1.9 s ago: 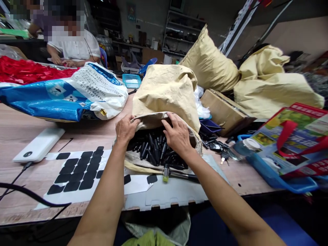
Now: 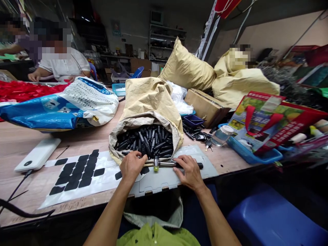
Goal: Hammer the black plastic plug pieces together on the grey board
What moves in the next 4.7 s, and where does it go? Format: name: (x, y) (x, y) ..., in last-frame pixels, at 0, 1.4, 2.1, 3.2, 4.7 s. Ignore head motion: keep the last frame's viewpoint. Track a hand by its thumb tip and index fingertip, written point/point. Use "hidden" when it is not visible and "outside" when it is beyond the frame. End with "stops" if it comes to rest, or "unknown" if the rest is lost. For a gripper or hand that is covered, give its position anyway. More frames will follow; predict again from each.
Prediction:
small black-handled mallet: (174, 165) (174, 179) (166, 182) (184, 167) (184, 168)
black plastic plug piece: (149, 161) (154, 171) (150, 171) (156, 169) (164, 213)
left hand: (145, 155)/(142, 157) (153, 174)/(153, 170) (153, 174)/(153, 170) (150, 167)/(151, 174) (163, 214)/(161, 214)
right hand: (175, 167)/(174, 161) (174, 181)/(168, 166) (168, 184)/(162, 170) (184, 168)/(178, 165) (184, 168)/(178, 165)

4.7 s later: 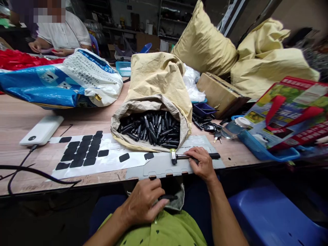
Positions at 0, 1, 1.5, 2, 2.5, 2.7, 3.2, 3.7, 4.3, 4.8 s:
small black-handled mallet: (191, 157) (191, 157) (191, 157) (196, 157) (186, 165) (187, 164) (194, 157) stops
black plastic plug piece: hidden (135, 140) (159, 157) stops
left hand: (166, 199)/(164, 198) (131, 141)/(135, 139) (159, 160)/(161, 156) stops
right hand: (190, 158)/(185, 154) (191, 158)/(185, 154) (184, 157)/(184, 155) (192, 155)/(189, 152) (181, 162)/(176, 154) (180, 161)/(174, 153) (186, 157)/(184, 154) (189, 154)/(187, 155) stops

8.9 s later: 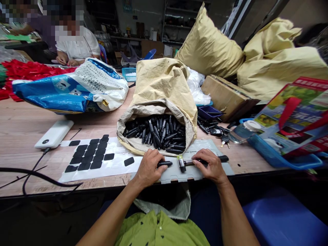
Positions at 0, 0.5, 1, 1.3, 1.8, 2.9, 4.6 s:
left hand: (165, 165)/(164, 163) (165, 165)/(164, 163) (166, 165)/(164, 163) (166, 165)/(164, 163) (166, 165)/(165, 163) (160, 197)/(162, 194) unknown

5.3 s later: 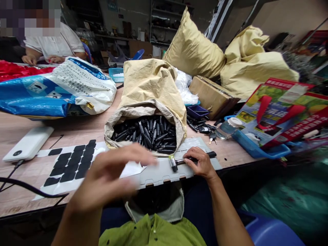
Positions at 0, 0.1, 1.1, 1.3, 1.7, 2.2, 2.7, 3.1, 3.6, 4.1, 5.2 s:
small black-handled mallet: (190, 160) (189, 160) (191, 161) (188, 162) (186, 167) (186, 169) (193, 161) stops
right hand: (186, 158)/(184, 159) (186, 158)/(185, 158) (184, 160)/(186, 160) (184, 161)/(182, 160) (178, 163)/(173, 156) (175, 164)/(170, 156) (185, 161)/(183, 159) (185, 160)/(185, 159) (186, 159)/(186, 159) stops

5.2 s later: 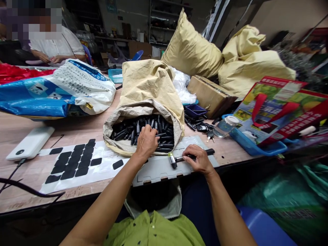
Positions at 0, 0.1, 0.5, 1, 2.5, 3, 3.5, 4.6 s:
small black-handled mallet: (189, 157) (188, 158) (189, 157) (181, 163) (205, 155) (204, 154) hidden (204, 155)
black plastic plug piece: (159, 135) (158, 134) (157, 159) (153, 159) (157, 157) (166, 184) hidden hidden
left hand: (158, 136)/(158, 134) (156, 137)/(156, 136) (156, 160)/(156, 157) (156, 160)/(157, 155) (154, 157)/(155, 156) (160, 182)/(164, 182) (150, 206)/(151, 201) (150, 219)/(150, 217)
right hand: (184, 157)/(184, 157) (183, 159)/(183, 158) (183, 158)/(183, 158) (174, 160)/(170, 158) (195, 145)/(195, 144) (195, 146)/(195, 144) unknown

